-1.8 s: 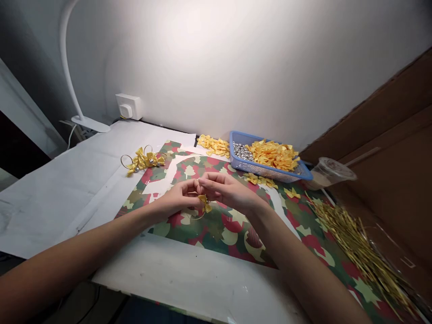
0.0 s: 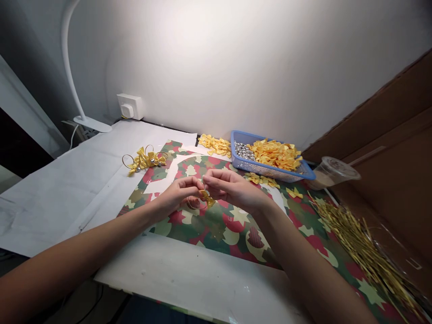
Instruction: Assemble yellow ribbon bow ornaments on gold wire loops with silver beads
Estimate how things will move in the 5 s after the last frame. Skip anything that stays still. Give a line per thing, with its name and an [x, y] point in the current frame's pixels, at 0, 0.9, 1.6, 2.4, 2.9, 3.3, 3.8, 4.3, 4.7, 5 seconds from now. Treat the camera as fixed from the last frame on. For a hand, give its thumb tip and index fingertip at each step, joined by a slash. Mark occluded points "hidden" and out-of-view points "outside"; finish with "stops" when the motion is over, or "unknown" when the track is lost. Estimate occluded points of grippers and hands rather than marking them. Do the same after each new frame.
yellow ribbon bow on gold wire loop: [206, 198] [207, 198] [207, 198] [207, 201] [207, 200] [208, 200] [204, 192] [204, 192] [204, 187] [206, 186]
thin gold thread: hidden hidden hidden hidden hidden hidden hidden [234, 199] [233, 218] [224, 224]
left hand: [204, 191]/[203, 190] [204, 195]/[203, 190] [207, 193]/[204, 189] [204, 199]/[200, 192] [204, 197]/[202, 193] [206, 198]/[201, 194] [203, 190]/[195, 186] stops
right hand: [204, 176]/[213, 190] [203, 176]/[214, 190] [204, 175]/[212, 189] [210, 171]/[220, 186] [213, 166]/[221, 179] [213, 166]/[220, 179] [219, 169]/[219, 181] [264, 204]/[264, 219] [254, 245]/[260, 256] [236, 260]/[243, 265]

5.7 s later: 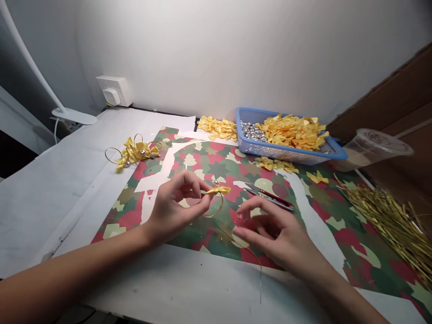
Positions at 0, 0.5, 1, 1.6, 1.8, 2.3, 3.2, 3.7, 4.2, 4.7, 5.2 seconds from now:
yellow ribbon bow on gold wire loop: [217, 192] [232, 209] [232, 209] [231, 211] [231, 213] [231, 212] [230, 205] [205, 178] [206, 182] [217, 190] [217, 193]
thin gold thread: [240, 241] [264, 279] [264, 281] [264, 283] [264, 284] [264, 284] [265, 279] [234, 198] [253, 180] [273, 190] [237, 213]
left hand: [210, 196]/[196, 200] [222, 216]/[209, 227] [222, 215]/[210, 228] [221, 216]/[210, 231] [222, 218]/[211, 233] [222, 216]/[212, 233] [229, 212]/[230, 210] [205, 181]/[200, 174] [204, 185]/[204, 181] [210, 196]/[211, 198] [219, 199]/[212, 193]
right hand: [232, 231]/[241, 225] [237, 218]/[237, 218] [241, 218]/[241, 221] [241, 223]/[239, 227] [242, 223]/[241, 233] [239, 225]/[243, 235] [237, 218]/[235, 222] [253, 212]/[259, 212] [299, 177]/[307, 177] [345, 177]/[369, 184] [246, 210]/[259, 206]

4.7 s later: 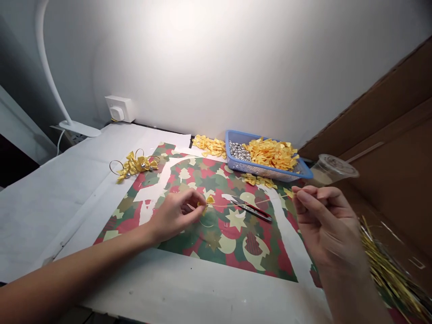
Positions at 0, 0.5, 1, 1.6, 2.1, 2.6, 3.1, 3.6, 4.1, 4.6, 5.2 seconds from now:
yellow ribbon bow on gold wire loop: [209, 202] [209, 204] [213, 210] [215, 214] [215, 213] [216, 214] [213, 210] [210, 204] [208, 205] [203, 200] [204, 205]
thin gold thread: [253, 202] [224, 221] [213, 230] hidden hidden hidden [210, 231] [217, 221] [221, 207] [213, 212] [208, 198]
left hand: [203, 207]/[204, 208] [210, 210]/[205, 204] [212, 212]/[203, 215] [214, 214]/[214, 215] [215, 215]/[215, 214] [214, 218]/[213, 217] [214, 211]/[209, 213] [211, 205]/[205, 207] [208, 207]/[203, 208] [202, 201]/[197, 205] [205, 207]/[202, 208]
right hand: [299, 194]/[317, 199] [231, 218]/[242, 216] [213, 221]/[222, 226] [213, 219]/[223, 223] [214, 218]/[220, 221] [213, 219]/[223, 225] [210, 224]/[217, 224] [222, 215]/[218, 211] [225, 206]/[222, 210] [217, 214]/[221, 221] [210, 198]/[214, 205]

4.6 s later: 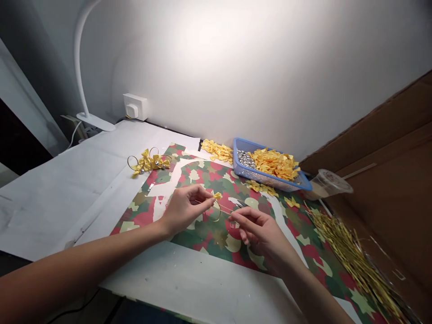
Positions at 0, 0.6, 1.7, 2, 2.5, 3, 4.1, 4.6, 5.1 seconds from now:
yellow ribbon bow on gold wire loop: [217, 198] [218, 202] [219, 204] [222, 211] [219, 199] [217, 196] [217, 194] [216, 193] [219, 202]
thin gold thread: [225, 210] [224, 196] hidden hidden hidden [219, 208] hidden [208, 214] [212, 223]
left hand: [217, 199]/[211, 203] [219, 204]/[214, 205] [218, 205]/[212, 208] [218, 212]/[215, 218] [217, 201]/[213, 204] [218, 197]/[211, 198] [218, 199]/[211, 199] [216, 196]/[209, 196] [221, 204]/[212, 204]
right hand: [232, 212]/[232, 219] [226, 196]/[228, 203] [226, 209]/[222, 217] [223, 195]/[221, 205] [231, 207]/[229, 215] [223, 208]/[227, 220] [219, 197]/[222, 204] [216, 219]/[213, 221] [221, 192]/[222, 196]

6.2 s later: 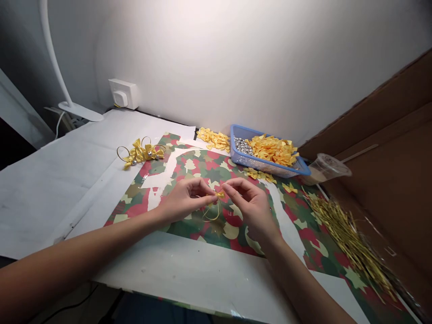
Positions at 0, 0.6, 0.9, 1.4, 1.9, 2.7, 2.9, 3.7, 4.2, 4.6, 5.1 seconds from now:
yellow ribbon bow on gold wire loop: [219, 195] [220, 194] [220, 194] [220, 194] [220, 202] [222, 207] [221, 207] [216, 189] [211, 187] [213, 189] [213, 189]
thin gold thread: [211, 216] [211, 216] [210, 215] [209, 215] [234, 185] [239, 186] [242, 185] hidden hidden hidden hidden
left hand: [220, 198]/[211, 199] [221, 197]/[214, 196] [221, 194]/[213, 196] [220, 196]/[211, 197] [221, 203]/[211, 204] [221, 209]/[212, 209] [221, 209]/[212, 208] [216, 189]/[208, 192] [209, 186]/[208, 189] [212, 188]/[209, 191] [213, 189]/[209, 192]
right hand: [222, 185]/[223, 191] [226, 185]/[226, 190] [225, 185]/[225, 190] [227, 184]/[227, 189] [249, 173]/[248, 176] [265, 168]/[265, 170] [267, 167]/[267, 170] [237, 180]/[239, 178] [215, 195]/[210, 194] [216, 196]/[211, 195] [217, 198]/[216, 200]

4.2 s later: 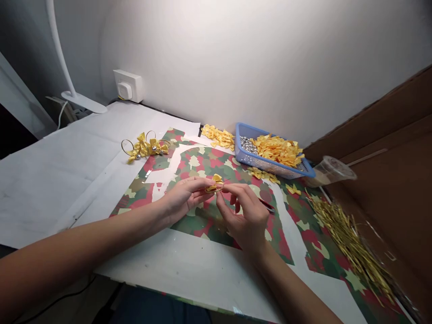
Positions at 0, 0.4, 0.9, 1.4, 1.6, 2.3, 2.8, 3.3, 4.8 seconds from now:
yellow ribbon bow on gold wire loop: [217, 184] [219, 186] [219, 186] [220, 188] [219, 188] [224, 186] [222, 183] [221, 183] [224, 189]
left hand: [215, 183]/[214, 186] [218, 185]/[215, 188] [219, 185]/[215, 189] [220, 186]/[216, 190] [221, 189]/[217, 192] [224, 186]/[217, 184] [223, 184]/[214, 180] [221, 182]/[211, 179] [225, 189]/[218, 183]
right hand: [221, 192]/[216, 191] [222, 193]/[217, 192] [223, 195]/[222, 197] [223, 194]/[221, 195] [223, 194]/[222, 197] [224, 195]/[226, 199] [226, 193]/[224, 198] [223, 191]/[225, 197] [224, 205]/[228, 207]

